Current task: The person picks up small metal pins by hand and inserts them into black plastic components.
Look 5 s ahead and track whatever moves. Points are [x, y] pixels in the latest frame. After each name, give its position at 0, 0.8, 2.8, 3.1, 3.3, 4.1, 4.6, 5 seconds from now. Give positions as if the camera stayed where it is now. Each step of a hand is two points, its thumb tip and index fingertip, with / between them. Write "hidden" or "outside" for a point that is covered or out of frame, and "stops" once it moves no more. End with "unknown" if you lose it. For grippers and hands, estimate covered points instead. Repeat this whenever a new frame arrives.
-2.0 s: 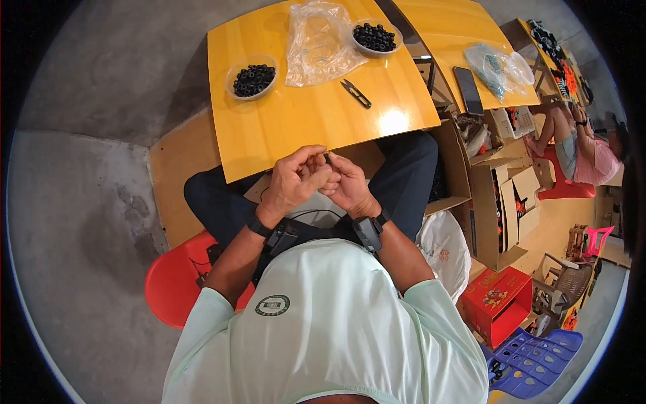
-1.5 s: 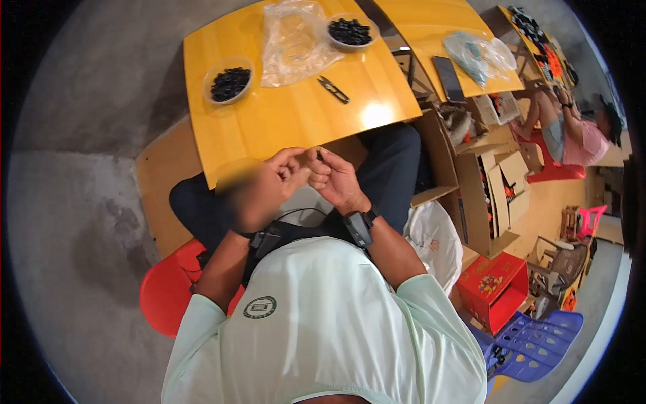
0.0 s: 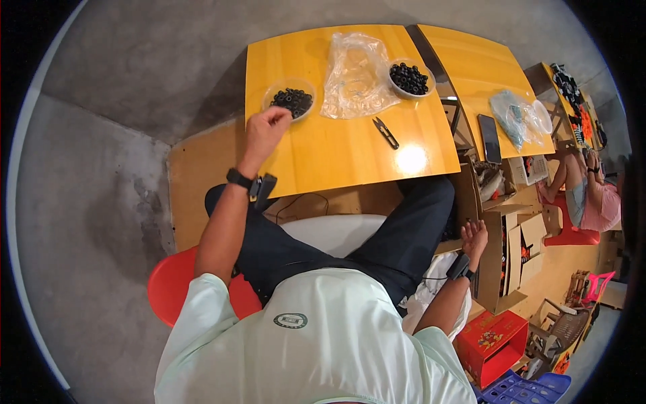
left hand: [288, 118]/[287, 116] [282, 102]/[286, 96] [280, 108]/[279, 104] [290, 111]/[288, 108] [287, 110]/[285, 109] [326, 128]/[321, 125] [349, 88]/[348, 89] [345, 86]/[345, 86]
right hand: [483, 220]/[476, 217] [409, 177]/[398, 176] [352, 144]/[343, 150] unknown

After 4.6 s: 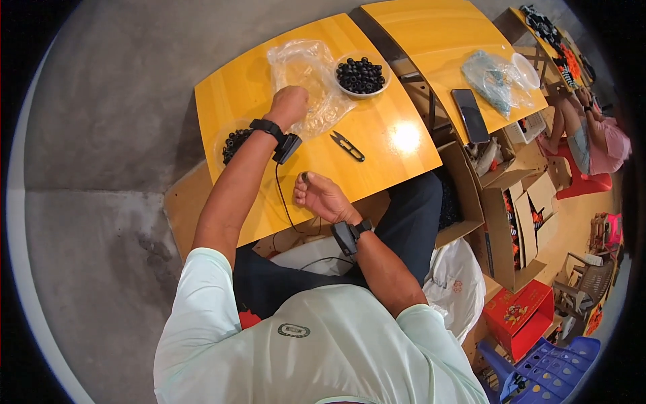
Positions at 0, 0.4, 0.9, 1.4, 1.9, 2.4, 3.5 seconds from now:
black plastic cap: [305, 176] [305, 175] [306, 173] [309, 171] [305, 172] [307, 173] [310, 194]
small black plastic insert: [286, 161] [285, 162] [285, 162] [285, 162] [285, 162] [285, 162] [296, 200]
left hand: [302, 103]/[302, 103] [297, 101]/[297, 101] [297, 163]/[300, 160] [303, 171]/[304, 169] [305, 180]/[303, 170] [275, 164]/[273, 156] [297, 202]/[297, 193]
right hand: [312, 171]/[306, 183] [311, 171]/[305, 182] [312, 170]/[304, 178] [312, 169]/[303, 174] [311, 168]/[300, 173] [312, 170]/[305, 178] [317, 191]/[307, 195]

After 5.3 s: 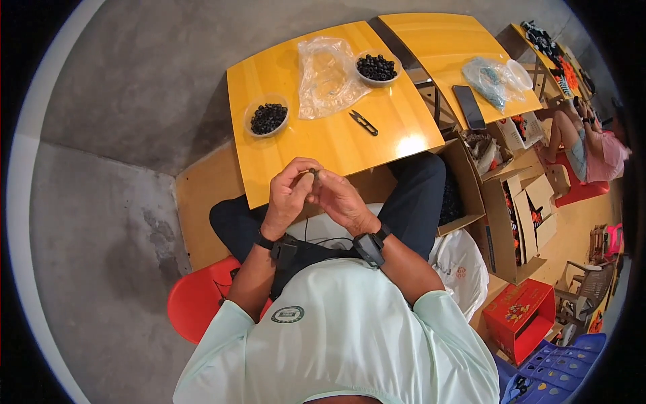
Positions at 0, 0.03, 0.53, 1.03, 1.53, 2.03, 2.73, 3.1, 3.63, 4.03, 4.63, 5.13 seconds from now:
left hand: [311, 176]/[318, 171] [311, 176]/[318, 171] [311, 178]/[317, 174] [316, 182]/[319, 174] [320, 183]/[320, 173] [339, 192]/[329, 170] [331, 172]/[332, 169] [327, 177]/[329, 178] [325, 185]/[323, 172] [324, 184]/[323, 177] [324, 187]/[323, 177] [326, 178]/[331, 177]
right hand: [325, 171]/[310, 174] [324, 172]/[309, 174] [323, 172]/[309, 176] [324, 172]/[309, 181] [327, 174]/[311, 182] [334, 169]/[317, 175] [322, 177]/[312, 184] [319, 188]/[308, 191] [332, 170]/[316, 182] [327, 174]/[316, 189] [328, 176]/[314, 191] [313, 184]/[309, 193]

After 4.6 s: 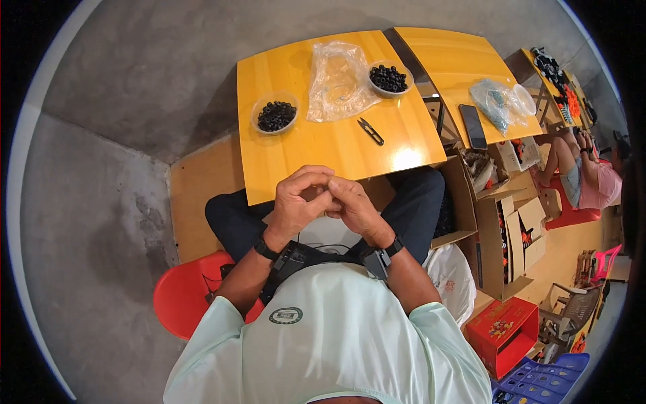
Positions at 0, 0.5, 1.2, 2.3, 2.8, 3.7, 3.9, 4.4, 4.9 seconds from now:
left hand: [329, 191]/[329, 181] [332, 183]/[337, 182] [328, 177]/[338, 180] [312, 173]/[309, 179] [315, 173]/[311, 178] [272, 119]/[271, 116] [277, 121]/[274, 119] [280, 117]/[279, 115] [274, 109]/[272, 103]
right hand: [335, 181]/[318, 194] [319, 187]/[314, 195] [324, 181]/[313, 188] [477, 186]/[469, 182] [468, 210]/[470, 211] [345, 140]/[334, 139] stops

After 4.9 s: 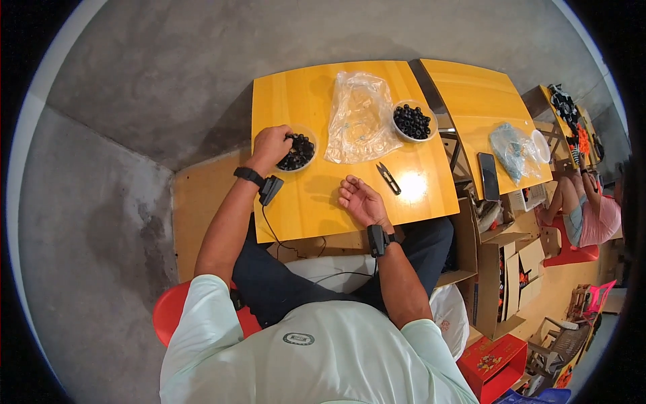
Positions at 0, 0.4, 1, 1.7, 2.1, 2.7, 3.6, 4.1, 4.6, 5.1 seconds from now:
left hand: [288, 140]/[287, 133] [290, 137]/[291, 135] [291, 136]/[292, 131] [294, 136]/[293, 134] [298, 139]/[299, 136] [306, 140]/[304, 138] [311, 149]/[306, 153] [312, 147]/[310, 149] [311, 147]/[308, 149] [308, 140]/[304, 141]

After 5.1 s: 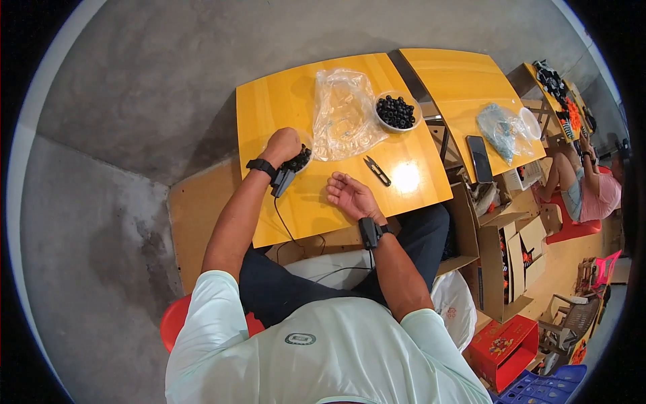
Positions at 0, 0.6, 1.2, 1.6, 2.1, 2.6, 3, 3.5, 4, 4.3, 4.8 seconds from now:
black plastic cap: hidden hidden hidden hidden hidden hidden [333, 185] [343, 180] [354, 175] [358, 159] [367, 151]
small black plastic insert: hidden hidden hidden hidden hidden hidden hidden hidden [311, 172] [323, 170] [326, 177]
left hand: [297, 142]/[293, 143] [299, 147]/[294, 150] [297, 148]/[292, 154] [288, 161]/[289, 157] [292, 163]/[293, 160] [297, 160]/[303, 159] [330, 187]/[337, 186] [332, 196]/[337, 192] [312, 177]/[316, 170] [325, 174]/[323, 168] [324, 183]/[322, 173]
right hand: [347, 176]/[335, 176] [349, 176]/[336, 176] [348, 176]/[335, 176] [348, 176]/[335, 176] [349, 175]/[335, 175] [348, 176]/[336, 175] [342, 183]/[331, 187] [343, 196]/[335, 199] [360, 175]/[355, 179] [362, 158]/[358, 163] [372, 150]/[367, 155]

